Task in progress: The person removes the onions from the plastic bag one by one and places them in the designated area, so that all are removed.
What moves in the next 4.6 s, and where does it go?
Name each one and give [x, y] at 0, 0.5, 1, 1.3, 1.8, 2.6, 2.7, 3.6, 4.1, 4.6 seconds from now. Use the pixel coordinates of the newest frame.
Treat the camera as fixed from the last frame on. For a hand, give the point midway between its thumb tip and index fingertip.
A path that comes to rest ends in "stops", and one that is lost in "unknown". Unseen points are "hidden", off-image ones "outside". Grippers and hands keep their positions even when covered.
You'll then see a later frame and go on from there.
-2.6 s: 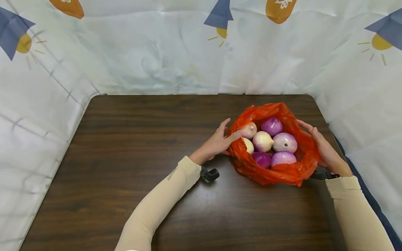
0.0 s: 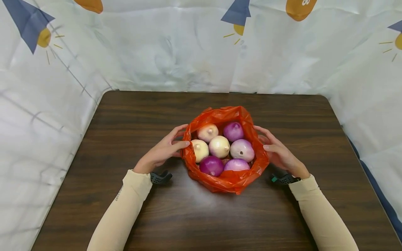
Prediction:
red plastic bag of onions: [225, 149] [220, 150] [220, 151] [220, 151] [220, 151] [219, 153] stops
light purple onion: [237, 167] [237, 167] [237, 167] [237, 167] [237, 167] [231, 168] [231, 168] [231, 171] stops
left hand: [182, 134] [175, 134] [173, 127] [173, 124] [179, 129] stops
right hand: [253, 137] [250, 137] [269, 124] [258, 126] [230, 152] [223, 165] [224, 165] [225, 169] stops

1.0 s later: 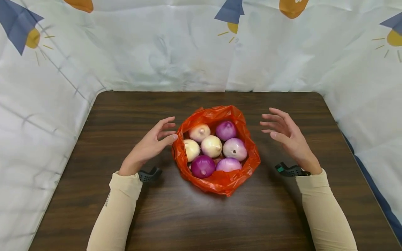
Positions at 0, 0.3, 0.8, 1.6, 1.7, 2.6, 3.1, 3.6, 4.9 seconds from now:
left hand: [169, 127] [169, 124] [175, 129] stops
right hand: [265, 122] [254, 124] [227, 151] [220, 164] [221, 164] [222, 168] [222, 170] [222, 171] [223, 167]

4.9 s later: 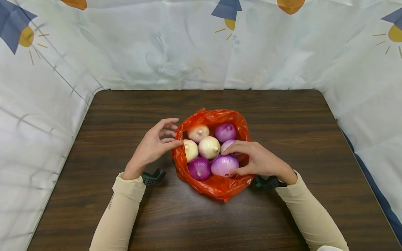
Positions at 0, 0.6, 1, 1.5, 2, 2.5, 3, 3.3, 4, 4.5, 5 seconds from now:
light purple onion: [224, 166] [226, 159] [230, 151] [242, 137] [257, 124] [260, 120] [262, 120] stops
right hand: [221, 167] [225, 158] [230, 149] [245, 136] [261, 123] [263, 120] stops

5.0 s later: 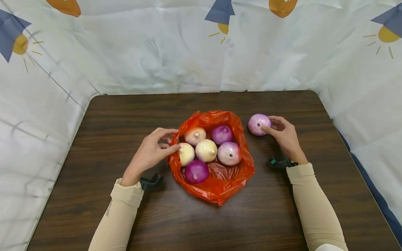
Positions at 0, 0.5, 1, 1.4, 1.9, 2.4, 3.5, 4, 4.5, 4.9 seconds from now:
right hand: [261, 123] [262, 123] [266, 122] [269, 121] [268, 120] [258, 121] [223, 149] [227, 151] stops

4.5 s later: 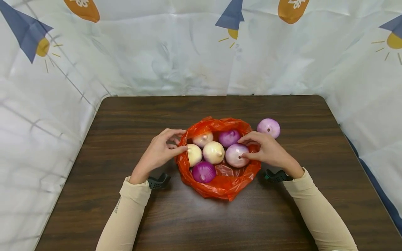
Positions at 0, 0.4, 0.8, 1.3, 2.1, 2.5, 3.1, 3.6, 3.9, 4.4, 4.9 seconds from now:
pale purple and white onion: [237, 155] [237, 156] [237, 157] [237, 157] [238, 155] [239, 154] [240, 150] [244, 145] [248, 143] [258, 136] [278, 126]
right hand: [236, 151] [236, 152] [237, 153] [235, 155] [237, 153] [238, 152] [241, 149] [246, 146] [251, 144] [262, 137] [283, 127]

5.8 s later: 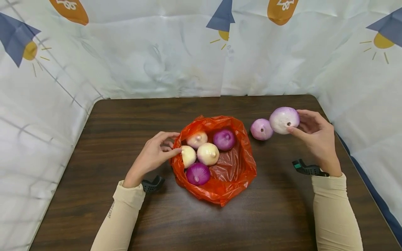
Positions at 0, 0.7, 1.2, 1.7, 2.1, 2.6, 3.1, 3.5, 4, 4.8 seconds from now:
pale purple and white onion: [285, 121] [288, 122] [289, 123] [290, 126] [290, 127] [287, 131] [286, 133] stops
right hand: [290, 121] [293, 123] [293, 124] [293, 126] [292, 128] [290, 130] [289, 131] [290, 131] [295, 130] [284, 125]

